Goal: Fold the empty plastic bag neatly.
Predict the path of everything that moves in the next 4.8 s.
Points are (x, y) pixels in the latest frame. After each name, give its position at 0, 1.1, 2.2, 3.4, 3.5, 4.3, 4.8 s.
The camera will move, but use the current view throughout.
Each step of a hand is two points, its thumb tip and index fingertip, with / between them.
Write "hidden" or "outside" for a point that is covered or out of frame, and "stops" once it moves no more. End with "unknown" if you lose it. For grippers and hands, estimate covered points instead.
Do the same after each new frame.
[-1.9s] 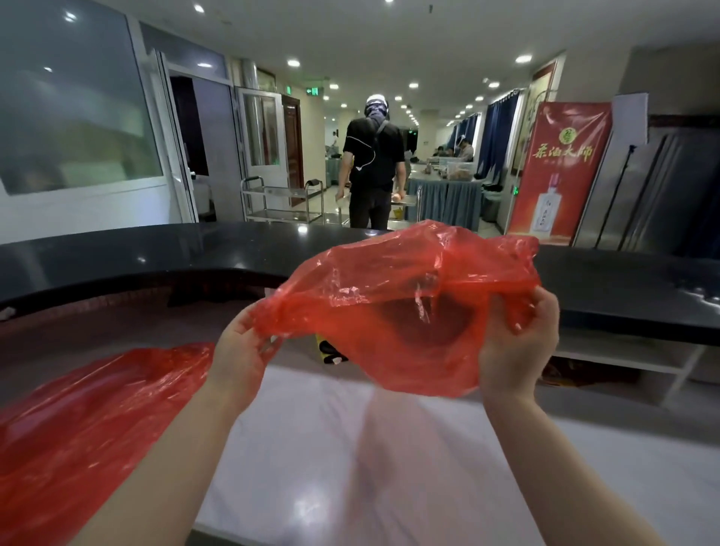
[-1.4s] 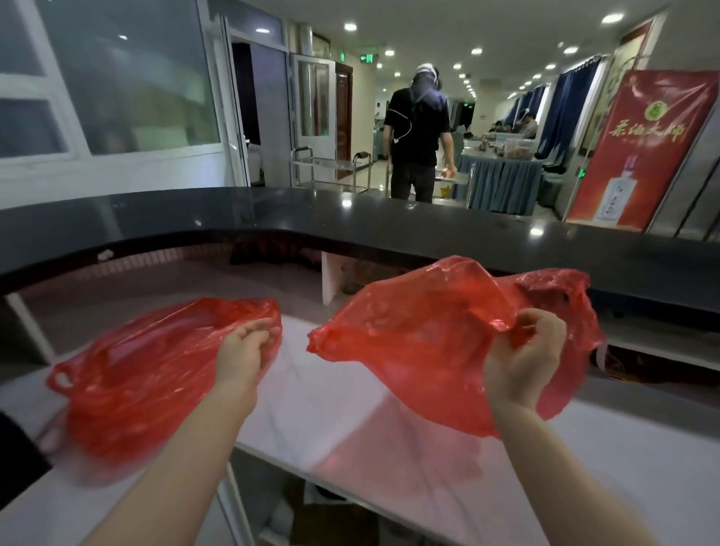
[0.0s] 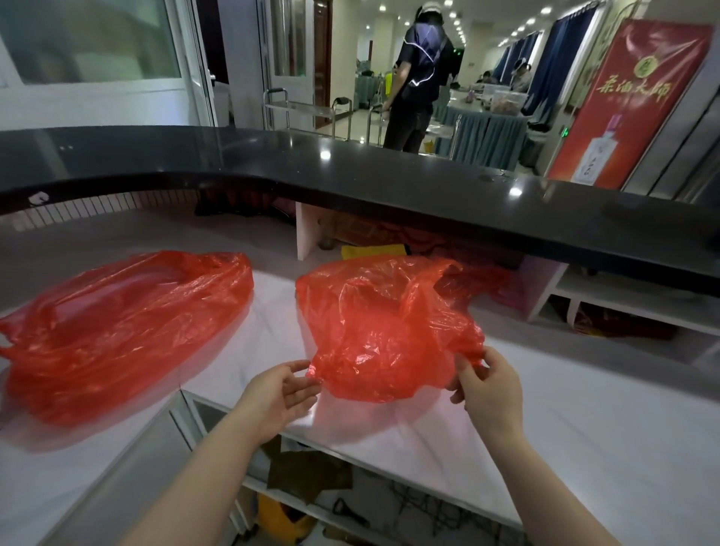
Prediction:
red plastic bag: (385, 326) (408, 348) (417, 343) (406, 352) stops
left hand: (297, 381)/(310, 369) (258, 375)/(266, 380) (255, 369)/(258, 372) (370, 442)/(373, 411) stops
right hand: (458, 352)/(455, 356) (565, 400)/(567, 413) (541, 407)/(567, 381) (418, 428)/(410, 415) (412, 431)/(404, 413) (485, 432)/(483, 412) (506, 459)/(496, 441)

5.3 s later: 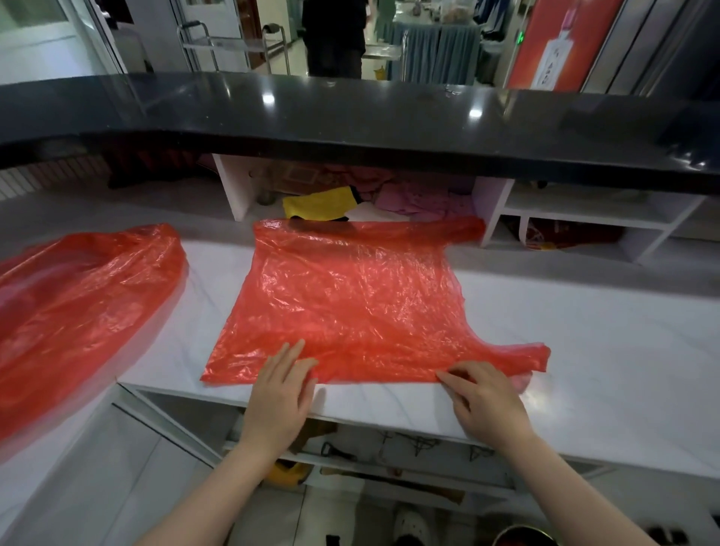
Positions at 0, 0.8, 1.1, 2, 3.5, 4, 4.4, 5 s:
red plastic bag: (347, 302) (347, 300) (350, 301) (351, 302) (317, 313) (325, 308) (334, 304) (336, 311)
left hand: (321, 373)/(318, 361) (327, 357)/(292, 317) (296, 354)/(265, 322) (296, 304)/(283, 272) (251, 323)/(245, 293) (234, 259)/(246, 252) (241, 235)/(245, 231) (280, 226)/(274, 233)
right hand: (452, 396)/(442, 377) (458, 348)/(466, 319) (463, 354)/(484, 329) (416, 294)/(401, 267) (271, 266)/(272, 241) (346, 248)/(342, 237) (437, 251)/(426, 237) (451, 269)/(452, 260)

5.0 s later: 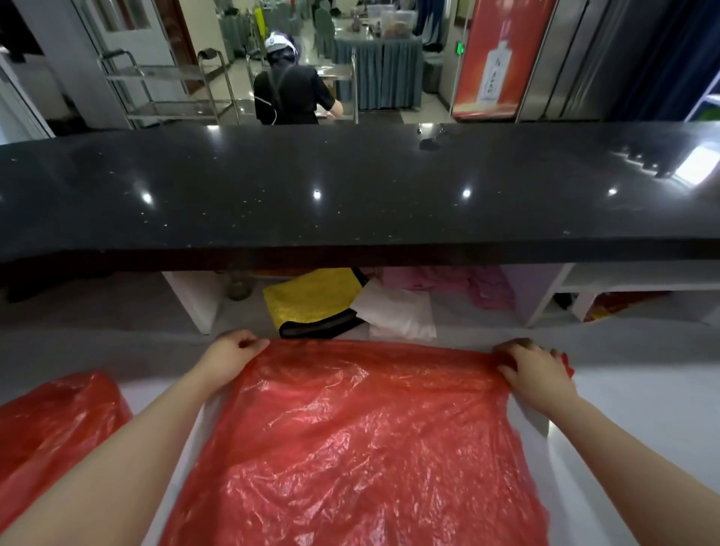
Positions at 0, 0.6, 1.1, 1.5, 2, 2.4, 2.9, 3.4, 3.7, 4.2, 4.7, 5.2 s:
red plastic bag: (366, 456) (354, 479) (354, 466) (351, 464) (377, 464) (377, 469) (384, 497) (414, 504) (412, 526) outside outside outside
left hand: (267, 338)/(260, 350) (238, 363)/(232, 363) (230, 342)/(227, 340) (235, 331)/(223, 322) (270, 371)/(259, 351) (288, 366)/(262, 331) (330, 460)/(289, 400) (323, 505)/(277, 440) outside/(297, 524) outside outside outside
right hand: (500, 364)/(495, 348) (502, 371)/(501, 345) (547, 368)/(539, 360) (506, 363)/(510, 335) (492, 369)/(507, 346) (486, 362)/(495, 339) (424, 440)/(420, 392) (449, 453)/(437, 394) outside/(465, 498) outside outside outside

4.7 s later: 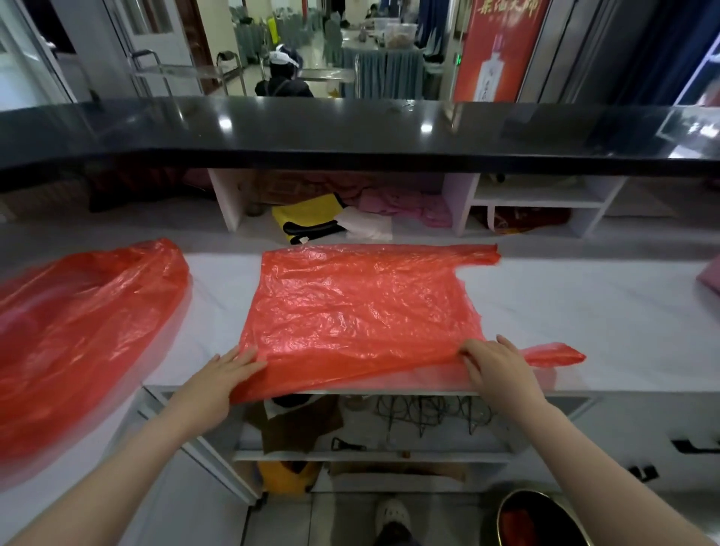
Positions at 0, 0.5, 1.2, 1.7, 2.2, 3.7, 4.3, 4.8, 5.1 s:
red plastic bag: (362, 315) (360, 323) (351, 290) (355, 268) (350, 279) (347, 278) stops
left hand: (226, 381)/(265, 348) (242, 400)/(255, 354) (226, 283)/(230, 288) (221, 275)/(230, 275) (241, 294)/(239, 277) (297, 273)/(272, 259) (342, 276)/(317, 260) stops
right hand: (468, 359)/(460, 357) (464, 387)/(452, 374) (455, 255)/(449, 257) (414, 218)/(417, 226) (396, 238)/(395, 240) (364, 271)/(358, 247) (421, 282)/(427, 277) (435, 273)/(439, 264) (397, 254)/(397, 237)

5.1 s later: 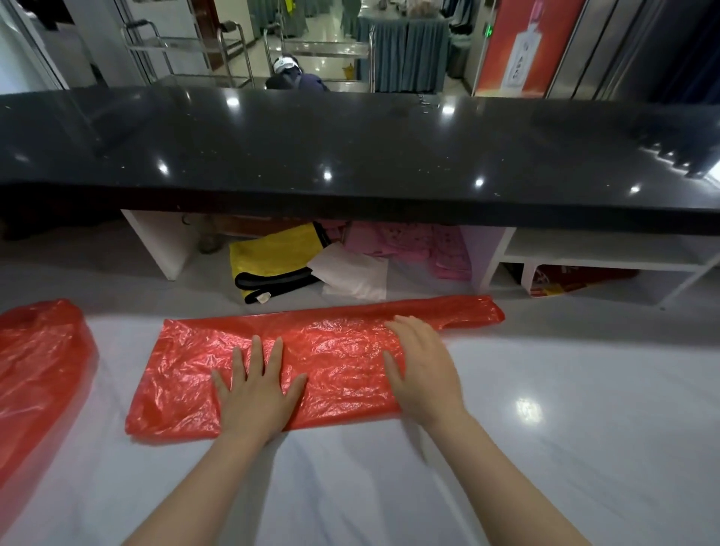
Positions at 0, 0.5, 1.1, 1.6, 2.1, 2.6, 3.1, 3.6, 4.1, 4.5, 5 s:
red plastic bag: (306, 369) (310, 371) (311, 370) (309, 369) (314, 371) (306, 384) (306, 376) (297, 382) (295, 384) (323, 395) (339, 388)
left hand: (302, 369)/(276, 334) (307, 371)/(279, 335) (311, 349)/(296, 312) (310, 353)/(295, 314) (310, 354)/(293, 314) (309, 363)/(292, 324) (245, 358)/(232, 323) (231, 358)/(226, 314) (200, 373)/(217, 322) (224, 398)/(218, 339) (261, 402)/(245, 350)
right hand: (384, 350)/(387, 319) (372, 359)/(388, 325) (320, 350)/(326, 311) (328, 350)/(333, 313) (421, 319)/(438, 294) (318, 356)/(328, 316) (318, 354)/(327, 317) (316, 364)/(333, 327) (315, 365)/(334, 330) (337, 378)/(350, 335) (318, 437)/(327, 417)

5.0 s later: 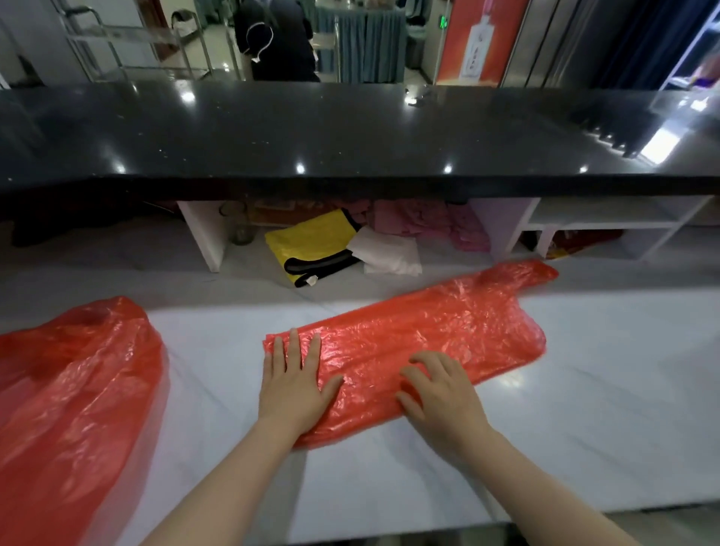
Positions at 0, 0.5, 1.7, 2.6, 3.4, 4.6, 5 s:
red plastic bag: (411, 349) (434, 349) (490, 366) (539, 380) (535, 374) stops
left hand: (341, 370)/(312, 328) (350, 383)/(345, 345) (395, 403)/(402, 397) (473, 410)/(458, 419) (486, 400)/(473, 362) (554, 453)/(565, 400) (549, 462)/(563, 408)
right hand: (400, 392)/(405, 375) (433, 425)/(432, 424) (517, 438)/(500, 446) (623, 443)/(602, 444) (580, 425)/(583, 432) (585, 404)/(590, 415) (595, 409)/(590, 414)

